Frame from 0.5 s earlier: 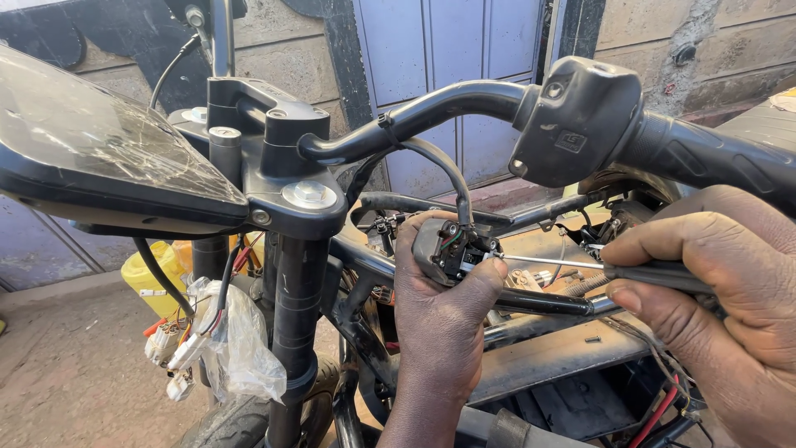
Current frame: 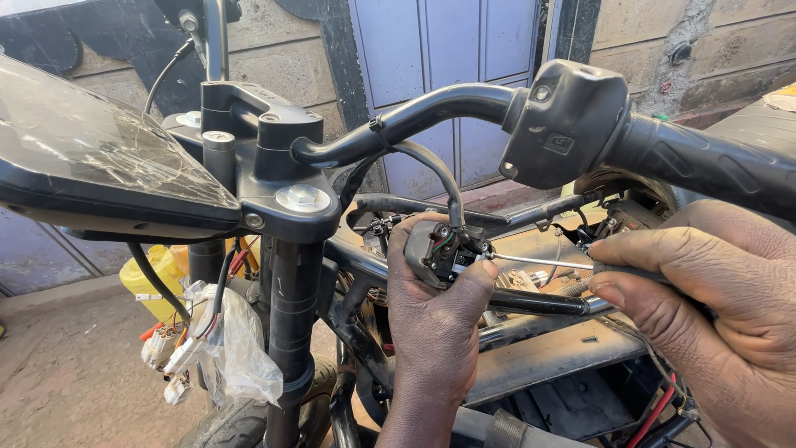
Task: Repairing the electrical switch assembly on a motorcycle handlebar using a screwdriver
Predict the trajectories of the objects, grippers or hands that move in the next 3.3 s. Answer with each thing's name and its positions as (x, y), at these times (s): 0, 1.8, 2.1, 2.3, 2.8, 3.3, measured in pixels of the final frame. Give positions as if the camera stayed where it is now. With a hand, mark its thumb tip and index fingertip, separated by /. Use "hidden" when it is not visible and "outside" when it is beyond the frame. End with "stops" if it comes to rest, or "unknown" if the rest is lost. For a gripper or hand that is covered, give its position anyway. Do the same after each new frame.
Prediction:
black-handled screwdriver: (604, 269) hidden (594, 280) (600, 282) (593, 326) (556, 421)
left hand: (491, 266)/(447, 230) (494, 261)/(460, 229) (509, 262)/(458, 236) (500, 267)/(451, 239) (508, 266)/(481, 266) (508, 268)/(487, 271)

